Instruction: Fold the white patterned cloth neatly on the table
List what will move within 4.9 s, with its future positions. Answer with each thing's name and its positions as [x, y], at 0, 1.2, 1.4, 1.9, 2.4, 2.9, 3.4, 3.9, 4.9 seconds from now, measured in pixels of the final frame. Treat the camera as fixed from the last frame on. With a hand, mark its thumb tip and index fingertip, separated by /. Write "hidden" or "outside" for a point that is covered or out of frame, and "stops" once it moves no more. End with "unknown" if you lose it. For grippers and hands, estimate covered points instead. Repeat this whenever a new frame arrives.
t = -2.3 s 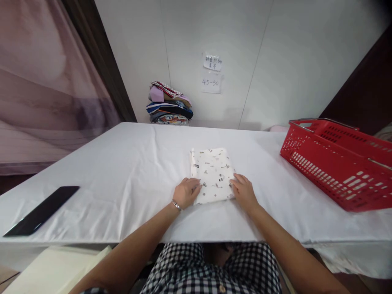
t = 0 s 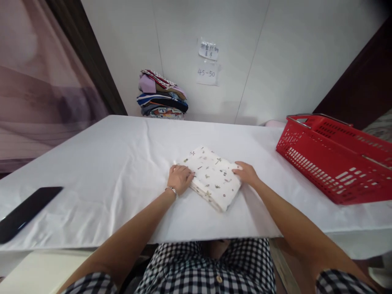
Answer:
folded white patterned cloth: [210, 176] [212, 168] stops
left hand: [194, 173]/[192, 175] [184, 174]/[188, 169] [184, 173]/[188, 169] [183, 172]/[187, 170] [178, 169]/[182, 170] [183, 165]/[180, 167] [178, 165]/[177, 168] [187, 163]/[186, 158] unknown
right hand: [235, 168]/[235, 162] [239, 197]/[236, 188] [238, 195]/[234, 187] [236, 193]/[231, 186] [233, 192]/[228, 188] [230, 195]/[228, 187] [230, 190]/[226, 186] [228, 191]/[224, 188] [239, 166]/[241, 166]

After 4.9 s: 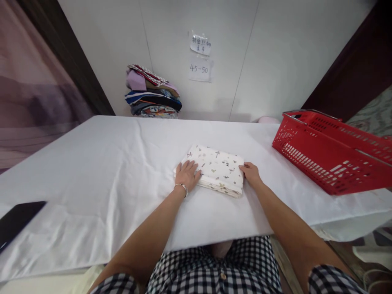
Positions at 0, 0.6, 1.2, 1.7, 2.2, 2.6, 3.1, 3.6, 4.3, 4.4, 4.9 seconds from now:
folded white patterned cloth: [213, 170] [213, 170] [212, 170] [212, 169] [214, 169] [218, 173] [218, 173] [218, 174] [217, 177] [216, 176] [208, 177]
right hand: [240, 165]/[240, 164] [239, 164]/[240, 168] [235, 173]/[233, 169] [234, 182]/[234, 180] [224, 192]/[216, 183] [242, 188]/[235, 181] [232, 186]/[229, 185] [241, 191]/[236, 183] [244, 193]/[231, 183] [244, 191]/[230, 183] [229, 206]/[215, 190]

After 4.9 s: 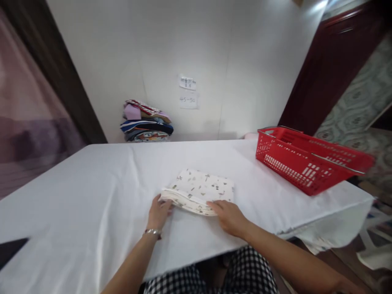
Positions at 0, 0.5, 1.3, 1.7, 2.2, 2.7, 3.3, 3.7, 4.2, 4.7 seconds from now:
folded white patterned cloth: [200, 192] [199, 191] [203, 205] [212, 187] [211, 187] [212, 187] [211, 188] [211, 182] [212, 178] [212, 178]
right hand: [222, 217]/[207, 203] [219, 217]/[206, 201] [223, 194]/[222, 185] [224, 161]/[222, 156] [201, 207]/[197, 203] [196, 210]/[192, 210] [229, 196]/[222, 194] [225, 185]/[221, 181] [216, 198]/[213, 196] [218, 196]/[215, 197]

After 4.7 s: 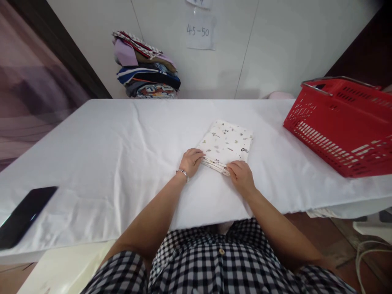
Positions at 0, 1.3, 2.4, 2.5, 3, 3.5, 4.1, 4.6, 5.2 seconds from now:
left hand: [202, 157]/[206, 156] [204, 160]/[207, 157] [215, 165]/[217, 164] [215, 165]/[217, 163] [215, 163]/[218, 164] [214, 163]/[217, 164] [215, 163]/[217, 164] [217, 167]/[219, 166] [219, 167]/[219, 170]

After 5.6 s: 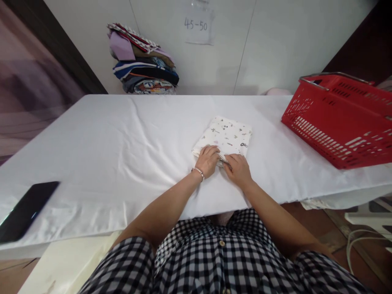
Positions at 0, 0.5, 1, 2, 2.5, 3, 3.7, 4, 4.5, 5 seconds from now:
left hand: [218, 158]/[220, 160] [218, 159]/[219, 161] [205, 157]/[210, 151] [206, 158]/[209, 150] [210, 157]/[211, 153] [211, 157]/[212, 154] [201, 159]/[212, 154] [202, 159]/[212, 154] [209, 164]/[215, 153] [213, 163]/[217, 159]
right hand: [225, 164]/[223, 158] [229, 161]/[225, 158] [230, 161]/[226, 157] [231, 162]/[226, 159] [225, 166]/[224, 159] [229, 163]/[227, 159] [226, 169]/[225, 163] [226, 171]/[224, 163] [230, 169]/[225, 162] [241, 167]/[236, 162]

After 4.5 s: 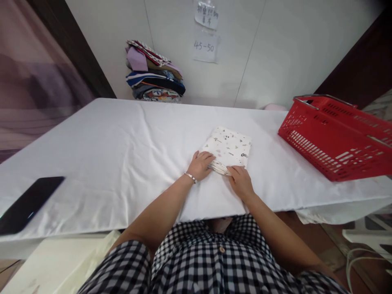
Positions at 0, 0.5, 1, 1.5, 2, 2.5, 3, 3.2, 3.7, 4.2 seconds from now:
left hand: [211, 168]/[217, 158] [214, 168]/[218, 164] [217, 171]/[219, 163] [217, 169]/[218, 163] [214, 169]/[222, 163] [213, 170]/[222, 165] [210, 170]/[219, 163] stops
right hand: [231, 175]/[226, 168] [241, 174]/[237, 168] [237, 176]/[236, 168] [239, 174]/[233, 167] [241, 176]/[235, 171] [244, 178]/[237, 170] [249, 183]/[243, 175] [247, 182]/[240, 174] [232, 183]/[229, 171] [240, 183]/[238, 174]

